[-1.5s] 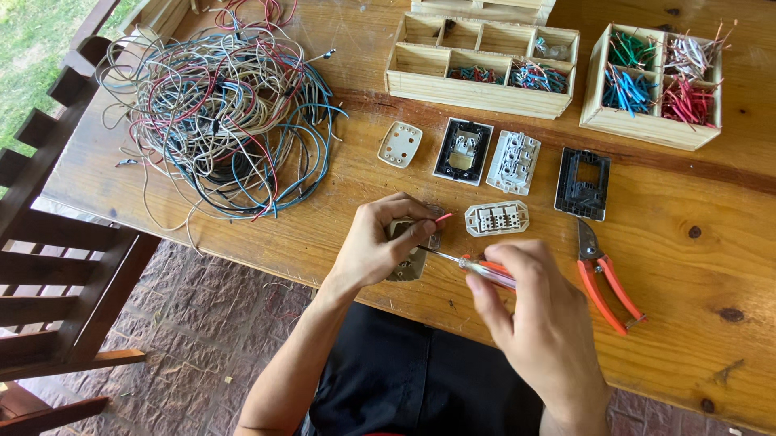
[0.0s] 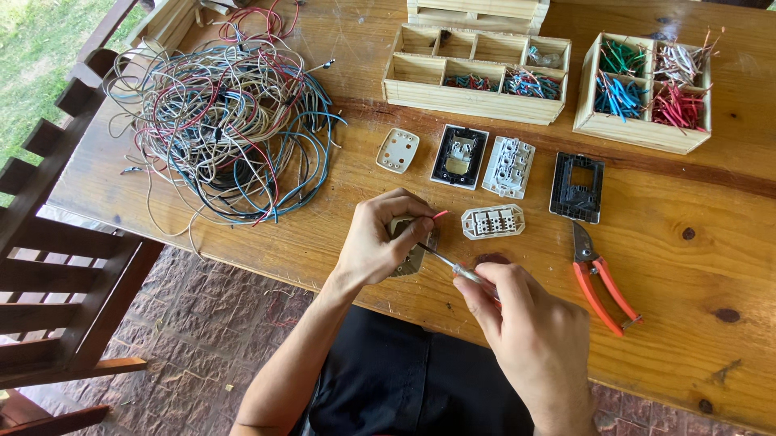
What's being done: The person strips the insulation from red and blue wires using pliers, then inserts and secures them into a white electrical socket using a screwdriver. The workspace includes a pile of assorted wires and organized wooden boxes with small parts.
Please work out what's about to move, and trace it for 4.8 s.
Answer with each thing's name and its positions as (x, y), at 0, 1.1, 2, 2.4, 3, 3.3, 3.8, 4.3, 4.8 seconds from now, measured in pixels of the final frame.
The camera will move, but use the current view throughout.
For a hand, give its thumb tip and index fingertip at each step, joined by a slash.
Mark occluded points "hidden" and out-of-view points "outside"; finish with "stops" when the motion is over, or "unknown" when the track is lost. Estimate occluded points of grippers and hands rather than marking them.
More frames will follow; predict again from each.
small red-handled screwdriver: (463, 272) (443, 210) (444, 221) (432, 213) (433, 213) (434, 211) stops
white socket with short red wire: (406, 247) (417, 206) (409, 200) stops
left hand: (430, 222)/(436, 221) (419, 167)/(440, 171) (417, 176)/(423, 183) stops
right hand: (460, 283)/(484, 274) (463, 239)/(450, 217) (432, 223)/(446, 222) (433, 230)/(438, 218) (444, 217)/(440, 225) (448, 229)/(446, 215) (450, 233)/(435, 220) (436, 221)/(430, 216) (444, 210)/(433, 214)

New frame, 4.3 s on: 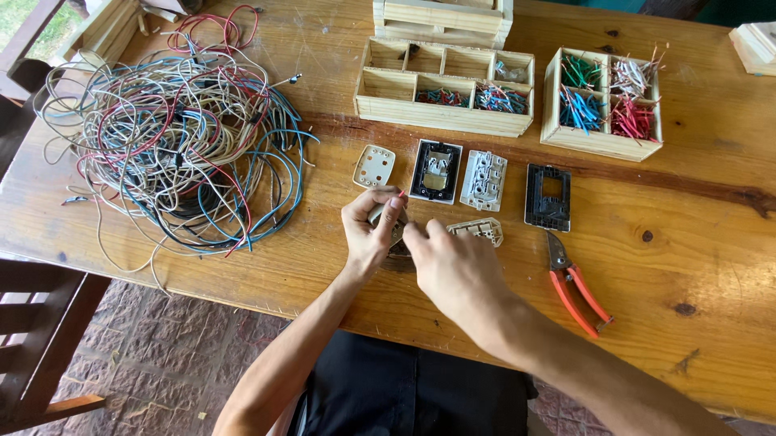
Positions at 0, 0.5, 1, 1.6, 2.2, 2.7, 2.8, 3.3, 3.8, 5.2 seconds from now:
small red-handled screwdriver: (414, 228) (415, 227) (419, 228) (417, 231) (407, 224) (401, 223) (403, 222) (410, 230) (444, 213) (457, 257)
white socket with short red wire: (389, 224) (391, 225) (395, 228) (395, 229) (396, 229) (392, 229) (394, 227) (394, 226) (395, 231) (408, 255)
left hand: (398, 196)/(405, 204) (402, 199)/(406, 205) (398, 197)/(406, 204) (402, 195)/(407, 203) (403, 193)/(408, 202) (400, 192)/(405, 202) (402, 194)/(406, 204) (401, 194)/(404, 203) (384, 199)/(408, 193) (390, 218)/(421, 203)
right hand: (420, 242)/(413, 237) (427, 231)/(416, 234) (443, 249)/(432, 237) (450, 241)/(424, 233) (444, 234)/(431, 237) (425, 237)/(416, 236) (421, 236)/(416, 239) (422, 240)/(415, 236) (417, 214)/(421, 198) (429, 261)/(435, 243)

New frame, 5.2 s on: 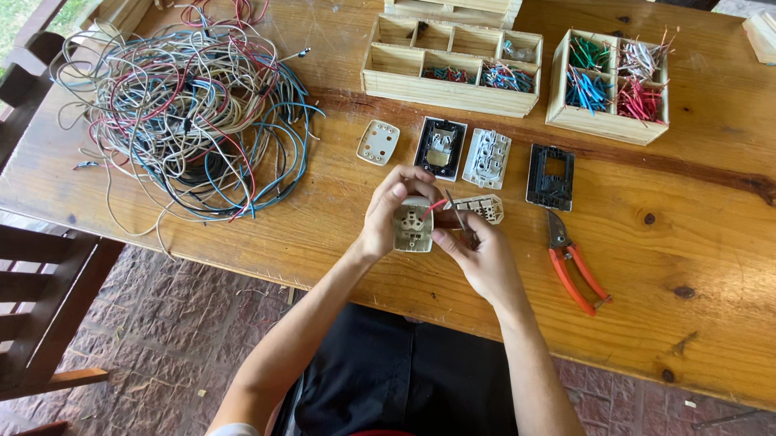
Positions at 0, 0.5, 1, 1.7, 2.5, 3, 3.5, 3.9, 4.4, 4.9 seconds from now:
small red-handled screwdriver: (462, 223) (492, 218) (493, 221) (518, 245) (509, 254) stops
white socket with short red wire: (413, 225) (444, 219) (448, 218) (437, 253) (430, 247) stops
orange-handled cutting pliers: (564, 254) (564, 254) (564, 254) (564, 254) (567, 250) (499, 214) (444, 190) (466, 206) (442, 231) (504, 231)
short blue wire: hidden hidden hidden hidden hidden hidden hidden hidden (272, 194) (324, 217)
left hand: (397, 187)/(429, 175) (409, 219)/(409, 180) (419, 246)/(412, 187) (437, 289)/(442, 222) (420, 257)/(418, 233) (350, 180)/(350, 184) (315, 113)/(318, 115) (284, 84)/(289, 78) (270, 164)/(273, 165) (331, 214)/(337, 205)
right hand: (434, 232)/(441, 216) (459, 232)/(454, 215) (465, 227)/(462, 225) (512, 252)/(517, 240) (557, 269)/(585, 244) (508, 230)/(505, 213) (458, 208)/(450, 185) (485, 226)/(470, 201) (463, 264)/(444, 234) (524, 276)/(497, 236)

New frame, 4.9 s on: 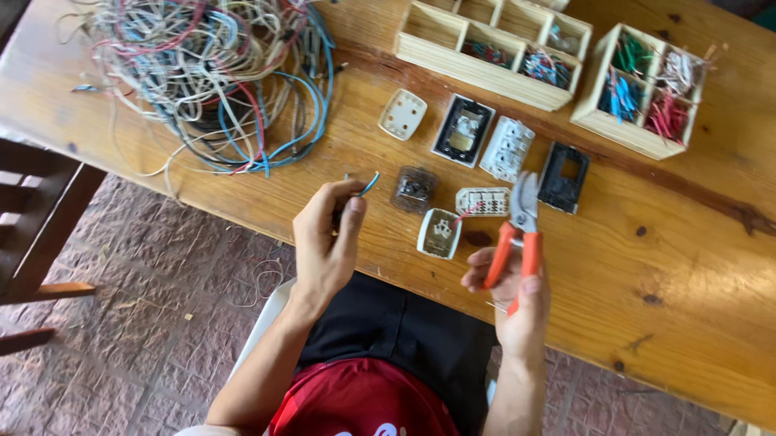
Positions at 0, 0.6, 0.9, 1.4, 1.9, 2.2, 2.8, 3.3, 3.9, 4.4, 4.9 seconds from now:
orange-handled cutting pliers: (519, 239) (460, 278) (434, 268) (424, 261) (424, 258) (422, 259) (420, 268) (406, 267) stops
short blue wire: (352, 201) (371, 215) (365, 209) (361, 204) (361, 202) (359, 201) (354, 206) (356, 216) (368, 220) (382, 239) (380, 235)
left hand: (359, 199)/(365, 190) (398, 220)/(404, 217) (392, 221)/(395, 217) (385, 219)/(387, 219) (392, 224)/(395, 219) (396, 224)/(397, 220) (392, 232)/(393, 230) (377, 235)/(382, 233) (379, 239)/(382, 236) (378, 239)/(383, 250) (374, 234)/(377, 231)
right hand: (528, 282)/(507, 237) (462, 299)/(445, 257) (432, 288)/(428, 247) (417, 281)/(425, 242) (417, 278)/(423, 239) (416, 278)/(419, 238) (412, 285)/(413, 247) (393, 293)/(406, 235) (394, 295)/(404, 244) (392, 296)/(411, 235) (392, 291)/(408, 230)

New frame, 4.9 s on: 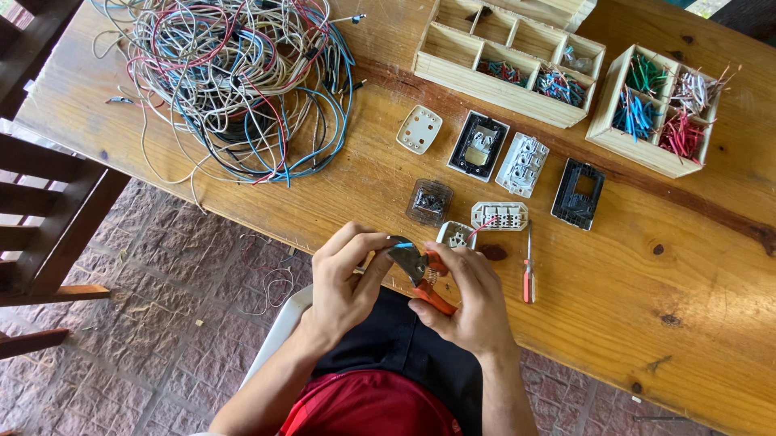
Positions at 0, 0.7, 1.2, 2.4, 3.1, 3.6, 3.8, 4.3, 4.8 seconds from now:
orange-handled cutting pliers: (427, 280) (437, 289) (447, 278) (438, 276) (434, 281) stops
short blue wire: (399, 246) (321, 329) (331, 271) (378, 248) (370, 258) (374, 258) (372, 258) (377, 261) (378, 263)
left hand: (393, 244)/(396, 241) (400, 266)/(390, 288) (411, 256)/(422, 282) (410, 250)/(397, 249) (412, 257)/(383, 267) (409, 252)/(388, 268) (406, 254)/(389, 268) (411, 258)/(386, 275) (411, 257)/(387, 275)
right hand: (409, 301)/(426, 241) (423, 312)/(430, 254) (434, 304)/(438, 249) (444, 297)/(410, 256) (442, 303)/(410, 268) (446, 305)/(410, 267) (446, 308)/(412, 266) (452, 310)/(415, 264) (451, 305)/(413, 279)

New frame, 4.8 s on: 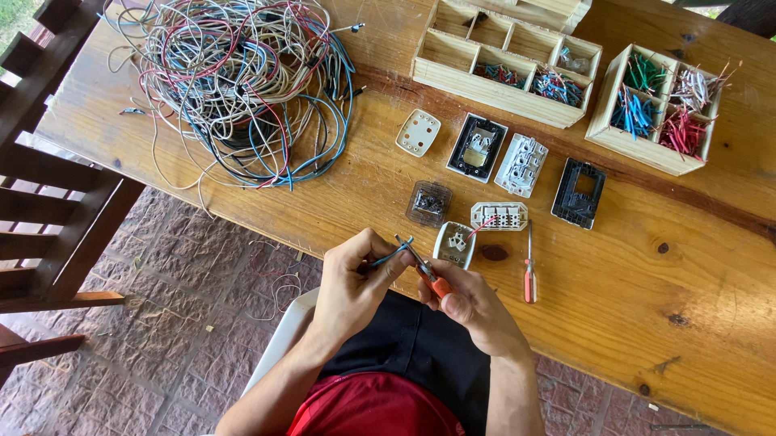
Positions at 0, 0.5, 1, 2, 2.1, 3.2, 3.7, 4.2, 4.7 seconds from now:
orange-handled cutting pliers: (435, 281) (432, 280) (437, 282) (428, 283) (427, 285) (455, 306) (564, 239) (547, 219) (563, 252)
short blue wire: (377, 260) (376, 260) (327, 238) (367, 257) (367, 256) (418, 306) (392, 246) (400, 255) (393, 251)
left hand: (409, 255)/(385, 272) (408, 253)/(391, 267) (403, 251)/(396, 260) (412, 260)/(379, 264) (411, 259)/(371, 264) (419, 268)/(425, 281) (423, 233)/(423, 243) (450, 241)/(452, 248) (425, 248)/(430, 251)
right hand: (447, 299)/(412, 277) (439, 299)/(410, 271) (444, 300)/(412, 271) (431, 301)/(410, 263) (426, 303)/(411, 263) (486, 325)/(420, 304) (538, 275)/(516, 214) (533, 255)/(514, 190) (539, 272)/(552, 237)

